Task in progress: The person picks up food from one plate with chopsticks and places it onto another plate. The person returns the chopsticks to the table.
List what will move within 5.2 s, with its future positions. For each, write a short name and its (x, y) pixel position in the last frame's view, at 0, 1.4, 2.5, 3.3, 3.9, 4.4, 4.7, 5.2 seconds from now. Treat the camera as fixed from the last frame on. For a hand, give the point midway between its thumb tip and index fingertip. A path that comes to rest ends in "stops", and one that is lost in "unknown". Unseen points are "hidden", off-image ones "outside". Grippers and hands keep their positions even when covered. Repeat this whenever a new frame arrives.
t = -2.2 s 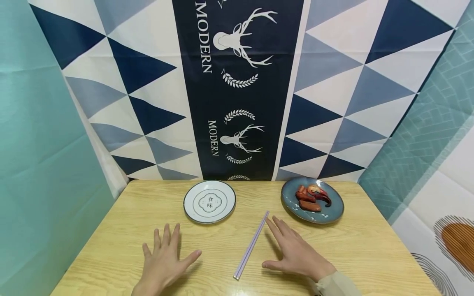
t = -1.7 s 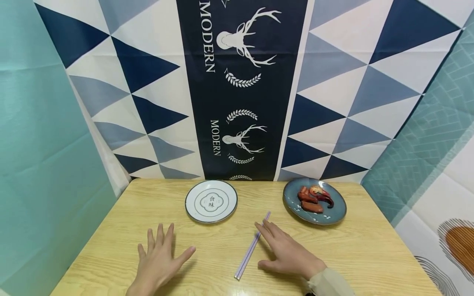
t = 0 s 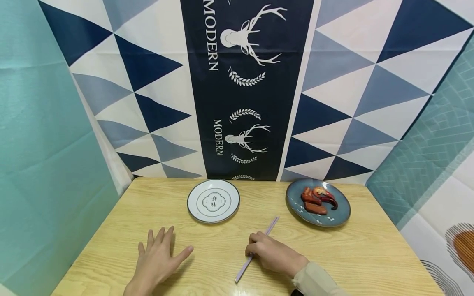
pair of purple chopsticks: (257, 248) (252, 232) (279, 228) stops
right hand: (258, 256) (256, 230) (284, 219) (278, 222) (282, 226) (280, 226) stops

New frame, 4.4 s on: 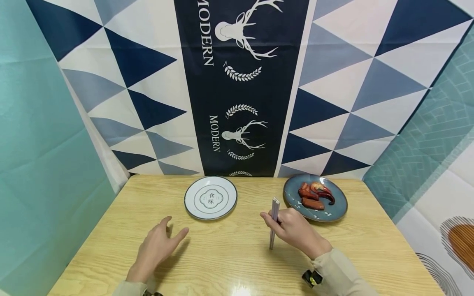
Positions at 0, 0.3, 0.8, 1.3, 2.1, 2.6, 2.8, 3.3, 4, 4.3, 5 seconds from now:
left hand: (186, 222) (191, 218) (192, 214) (195, 213) (201, 215) stops

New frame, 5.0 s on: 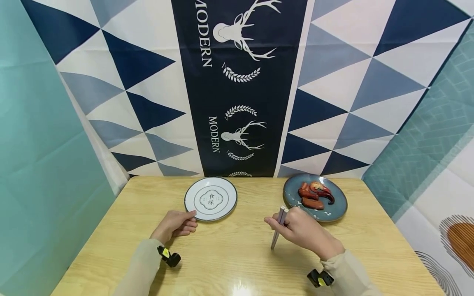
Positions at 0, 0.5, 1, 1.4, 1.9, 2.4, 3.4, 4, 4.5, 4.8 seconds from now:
pair of purple chopsticks: (278, 229) (287, 226) (317, 208) (341, 200) (365, 198) (384, 199) (372, 201) (365, 202) (361, 202) (358, 203)
right hand: (283, 229) (287, 222) (319, 205) (342, 195) (366, 193) (386, 193) (378, 196) (373, 196) (370, 201) (366, 201)

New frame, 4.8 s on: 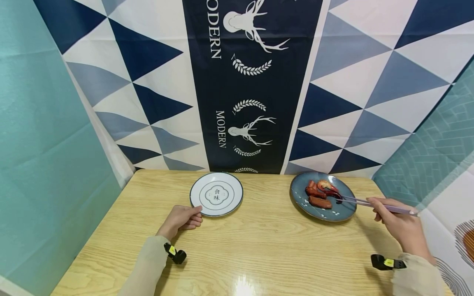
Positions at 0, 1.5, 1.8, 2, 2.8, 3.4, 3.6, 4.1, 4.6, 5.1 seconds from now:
pair of purple chopsticks: (369, 204) (374, 203) (376, 204) (385, 207) (397, 204) (386, 202) (381, 202) (369, 201) (360, 199) (354, 198)
dark red octopus tentacle: (335, 194) (337, 196) (338, 198) (341, 201) (342, 199) (333, 198) (328, 199) (318, 200) (310, 198) (304, 197)
right hand: (378, 203) (386, 198) (388, 199) (393, 201) (402, 197) (390, 195) (385, 196) (374, 195) (366, 193) (360, 192)

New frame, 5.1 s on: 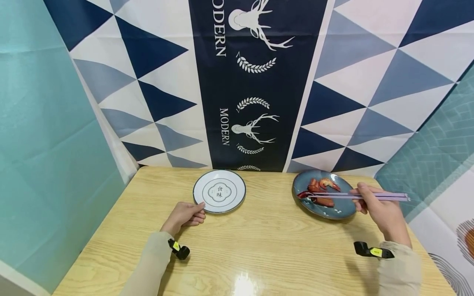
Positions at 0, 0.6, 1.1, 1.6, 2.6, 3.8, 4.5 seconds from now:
pair of purple chopsticks: (356, 196) (351, 190) (337, 184) (332, 184) (315, 184) (306, 184) (303, 182)
dark red octopus tentacle: (307, 194) (302, 188) (291, 183) (286, 183) (274, 185) (267, 186) (265, 185)
right hand: (362, 190) (358, 184) (345, 180) (339, 179) (323, 178) (314, 177) (311, 175)

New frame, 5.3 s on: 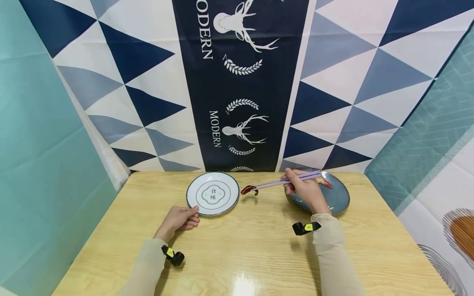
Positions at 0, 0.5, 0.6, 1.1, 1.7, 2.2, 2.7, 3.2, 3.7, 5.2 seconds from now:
pair of purple chopsticks: (285, 182) (278, 183) (278, 183) (271, 185) (264, 186) (260, 185) (251, 186) (249, 187) (250, 186) (263, 186)
dark red octopus tentacle: (250, 188) (244, 192) (244, 192) (238, 193) (231, 194) (228, 193) (221, 193) stops
right hand: (292, 175) (284, 177) (283, 177) (277, 178) (270, 179) (265, 179) (257, 180) (255, 182) (257, 181) (267, 179)

